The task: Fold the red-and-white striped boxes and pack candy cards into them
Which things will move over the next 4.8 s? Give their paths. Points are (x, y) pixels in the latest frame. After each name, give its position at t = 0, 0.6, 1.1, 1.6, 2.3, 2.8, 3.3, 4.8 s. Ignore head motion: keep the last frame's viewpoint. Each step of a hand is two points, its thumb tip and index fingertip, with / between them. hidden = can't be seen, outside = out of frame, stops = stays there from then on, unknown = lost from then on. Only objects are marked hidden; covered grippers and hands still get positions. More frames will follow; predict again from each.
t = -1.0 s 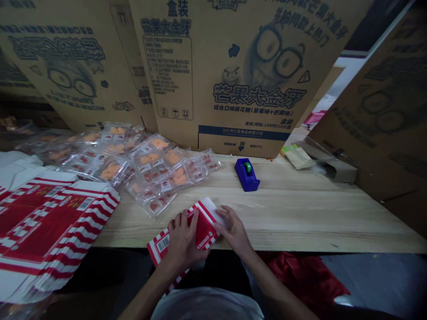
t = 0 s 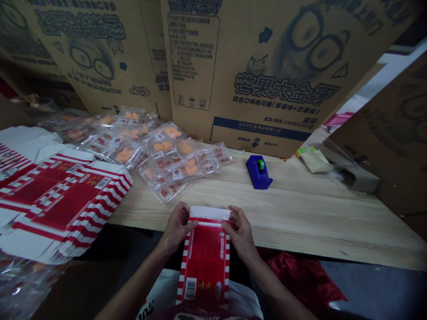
red-and-white striped box: (206, 260) (201, 264) (203, 259) (213, 263) (226, 248) (221, 257) (219, 266) hidden
red-and-white striped box: (77, 206) (77, 206) (77, 206) (77, 206) (77, 206) (77, 206) (77, 206) (71, 199)
left hand: (198, 220)/(191, 213) (194, 222)/(194, 223) (197, 224)/(201, 215) (209, 221)/(206, 222) (215, 217)/(211, 219) (213, 218)/(209, 219) (218, 221)/(214, 221) (104, 200)/(76, 180)
right hand: (222, 221)/(225, 212) (215, 223)/(217, 223) (221, 221)/(220, 222) (224, 226)/(226, 229) (267, 172)/(265, 176) (268, 185)/(265, 190) (224, 225)/(229, 223) unknown

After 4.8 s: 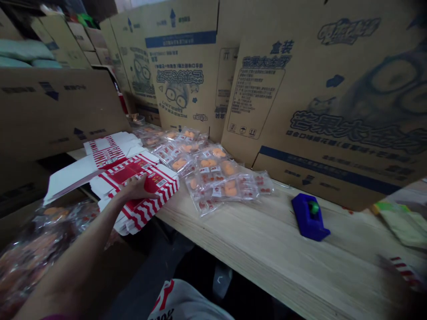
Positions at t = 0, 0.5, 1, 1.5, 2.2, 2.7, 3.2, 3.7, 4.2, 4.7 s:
red-and-white striped box: (142, 188) (143, 186) (140, 187) (209, 212) (251, 233) (238, 273) (239, 280) (238, 287) (241, 286) (240, 293)
left hand: (158, 196)/(147, 175) (157, 196)/(148, 171) (152, 195)/(145, 173) (203, 232)/(196, 189) (233, 238)/(235, 243) (230, 230)/(231, 220) (232, 228)/(229, 232) (233, 234)/(229, 239) (238, 234)/(234, 234) (239, 241)/(233, 244)

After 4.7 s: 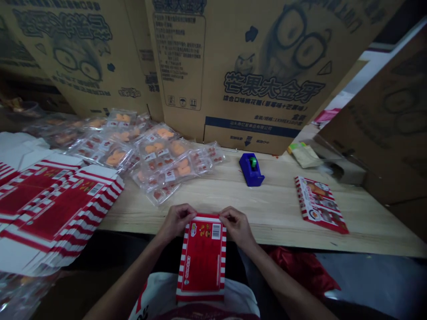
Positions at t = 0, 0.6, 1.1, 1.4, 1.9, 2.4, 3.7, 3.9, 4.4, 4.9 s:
red-and-white striped box: (203, 258) (205, 249) (199, 240) (180, 245) (180, 254) (189, 227) (188, 226) (193, 222) (196, 220) (198, 220)
clear-wrapped candy card: (177, 165) (177, 165) (177, 165) (177, 165) (177, 165) (177, 164) (260, 224) (258, 225) (252, 221) hidden
left hand: (197, 215)/(194, 219) (203, 214)/(201, 215) (196, 196)/(195, 193) (201, 200)/(199, 201) (202, 215)/(203, 216) (154, 213)/(153, 214) (194, 253)/(199, 210) (200, 243)/(203, 205) (205, 245)/(210, 204) (207, 243)/(212, 205)
right hand: (219, 217)/(220, 221) (259, 170)/(258, 174) (259, 182)/(256, 186) (244, 189)/(245, 193) (207, 224)/(207, 217) (175, 152)/(181, 156) (258, 195)/(258, 199) (256, 196)/(253, 198) (234, 208)/(228, 205) (227, 222)/(227, 207)

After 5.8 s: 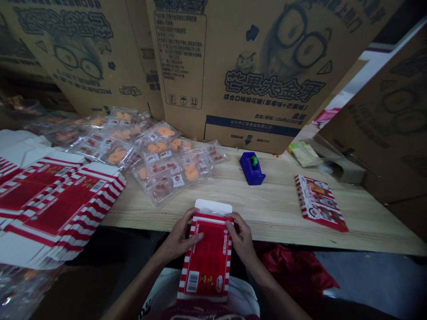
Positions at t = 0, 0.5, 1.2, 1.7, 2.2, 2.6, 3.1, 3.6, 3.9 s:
red-and-white striped box: (207, 253) (204, 259) (205, 255) (205, 257) (203, 264) (206, 252) (203, 252) (207, 257) (210, 258)
left hand: (202, 232)/(201, 212) (192, 218)/(189, 208) (195, 215)/(193, 216) (200, 218)/(191, 220) (198, 220)/(197, 225) (200, 216)/(201, 217) (199, 217)/(196, 217) (207, 219)/(203, 217) (211, 221)/(206, 218)
right hand: (228, 221)/(225, 218) (217, 219)/(215, 218) (216, 214)/(219, 218) (217, 219)/(223, 224) (222, 224)/(221, 229) (264, 169)/(263, 174) (266, 177)/(264, 181) (255, 187)/(257, 191) (214, 227)/(221, 220)

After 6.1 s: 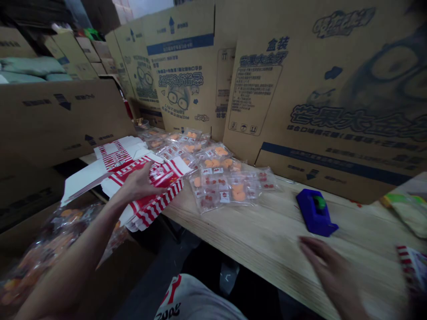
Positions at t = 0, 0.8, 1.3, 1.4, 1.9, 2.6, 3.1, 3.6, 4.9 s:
red-and-white striped box: (157, 180) (242, 248) (246, 246) (246, 244) (267, 229) (282, 247) (275, 236) (255, 258) (260, 268)
left hand: (166, 187)/(155, 163) (249, 280)/(252, 230) (249, 280)/(251, 229) (249, 280)/(252, 229) (256, 245)/(247, 201) (247, 230)/(246, 229) (244, 243)/(244, 247) (239, 227)/(241, 221) (244, 225)/(241, 230)
right hand: (300, 244)/(297, 243) (265, 233)/(266, 232) (265, 232)/(267, 235) (262, 229)/(263, 232) (266, 247)/(270, 225) (280, 239)/(275, 230) (279, 225)/(277, 220) (263, 249)/(262, 239) (274, 239)/(266, 240)

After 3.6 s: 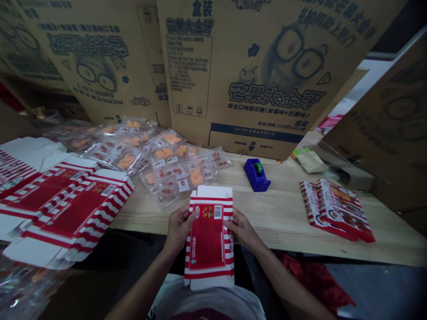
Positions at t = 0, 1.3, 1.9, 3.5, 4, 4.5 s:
red-and-white striped box: (210, 236) (213, 247) (214, 247) (214, 239) (196, 241) (197, 247)
left hand: (199, 211)/(201, 204) (204, 207)/(203, 212) (207, 210)/(207, 213) (209, 205)/(207, 199) (212, 201)/(208, 201) (216, 208)/(215, 209)
right hand: (223, 221)/(222, 213) (230, 209)/(224, 212) (230, 212)/(231, 213) (265, 174)/(264, 179) (268, 188)/(267, 192) (217, 214)/(225, 218)

